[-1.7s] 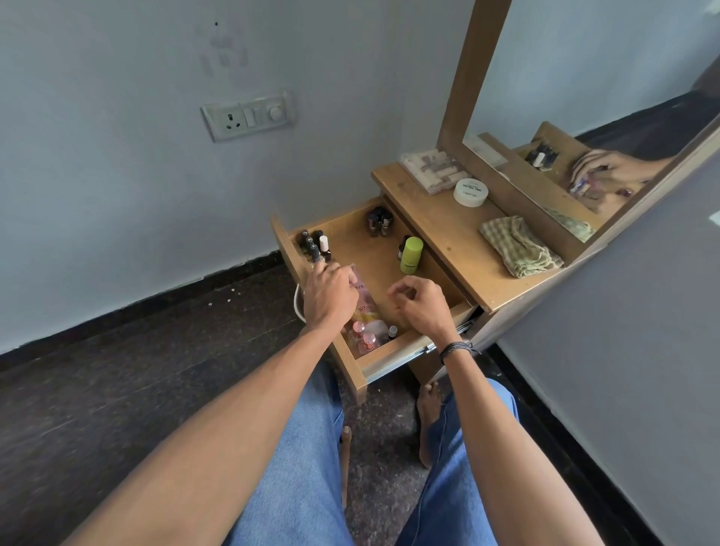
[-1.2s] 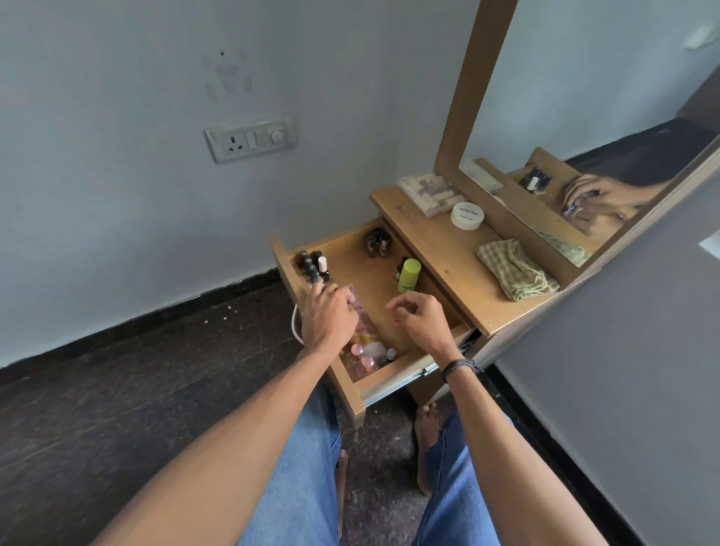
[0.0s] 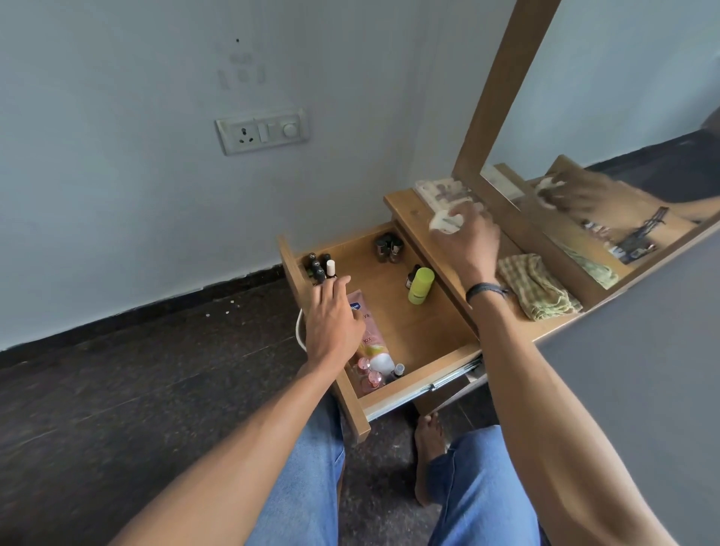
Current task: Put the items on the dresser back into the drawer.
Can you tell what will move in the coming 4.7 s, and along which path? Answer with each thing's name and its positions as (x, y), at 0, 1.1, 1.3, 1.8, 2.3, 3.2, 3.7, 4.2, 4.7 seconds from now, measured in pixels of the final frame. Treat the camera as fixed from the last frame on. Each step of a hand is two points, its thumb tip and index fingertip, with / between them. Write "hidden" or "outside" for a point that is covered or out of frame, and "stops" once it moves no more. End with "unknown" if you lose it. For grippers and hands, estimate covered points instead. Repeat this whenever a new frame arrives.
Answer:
round white cream jar: (447, 222) (383, 280) stops
clear plastic cosmetics box: (443, 195) (443, 195) (443, 195) (444, 198) (437, 214) (410, 325) (410, 325) (409, 327) (405, 336)
right hand: (438, 229)/(448, 219) (386, 244)/(393, 248) (437, 203)/(446, 197) (428, 216)/(461, 199) (426, 236)/(463, 214) (394, 345)/(433, 324) (395, 351)/(435, 312) (412, 344)/(431, 328) (399, 333)/(396, 310)

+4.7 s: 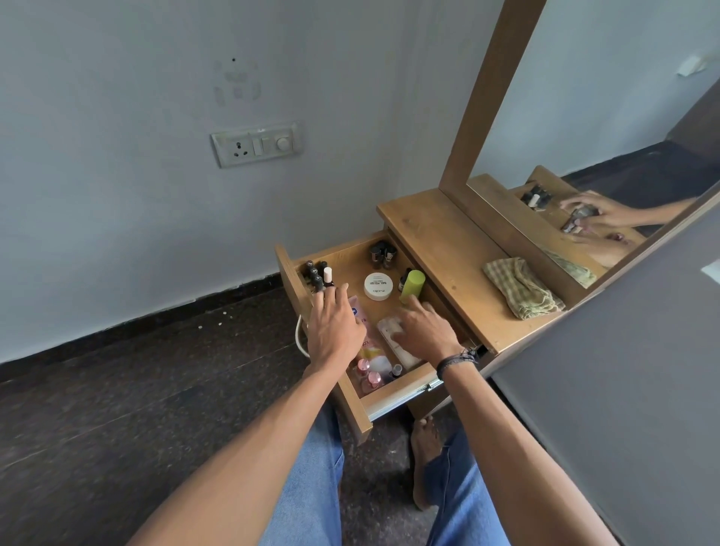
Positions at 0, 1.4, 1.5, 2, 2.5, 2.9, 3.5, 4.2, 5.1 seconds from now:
left hand: (353, 318)/(341, 283) (314, 331)/(318, 305) (313, 338)/(312, 314) (322, 345)/(316, 318) (323, 346)/(317, 318) (343, 297)/(345, 272) (376, 258)/(368, 259) (381, 261)/(377, 258) (378, 263)/(377, 262)
right hand: (395, 336)/(392, 314) (421, 358)/(417, 358) (421, 357)/(418, 359) (400, 324)/(399, 316) (391, 311)/(399, 305) (399, 288)/(398, 296) (388, 252)/(389, 250) (397, 252)/(392, 256) (403, 256)/(397, 259)

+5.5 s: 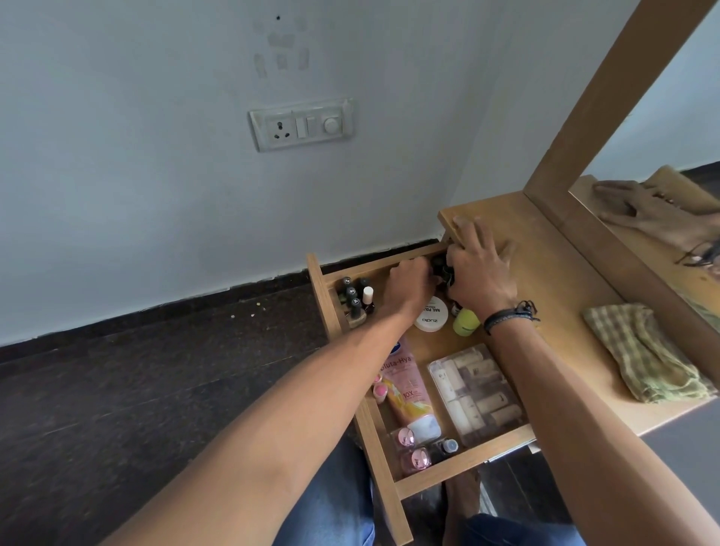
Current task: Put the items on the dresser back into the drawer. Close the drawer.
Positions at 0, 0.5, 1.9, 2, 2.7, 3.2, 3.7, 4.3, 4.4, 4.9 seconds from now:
wooden drawer: (425, 370) (425, 370) (425, 370) (425, 370) (425, 370) (425, 370) (425, 371) (432, 364) (440, 361) (463, 344)
left hand: (434, 276)/(429, 277) (422, 276)/(444, 242) (415, 274)/(421, 257) (414, 275)/(421, 258) (402, 277)/(406, 266) (344, 337)/(345, 321) (352, 409)/(353, 376) (362, 408)/(360, 370) (373, 403)/(370, 367) (456, 377)/(441, 343)
right hand: (467, 282)/(456, 269) (467, 276)/(456, 260) (465, 271)/(460, 260) (462, 274)/(456, 263) (469, 240)/(462, 241) (480, 261)/(471, 257) (520, 492)/(514, 492) (496, 506)/(491, 506) (496, 505)/(491, 507) (555, 463)/(555, 462)

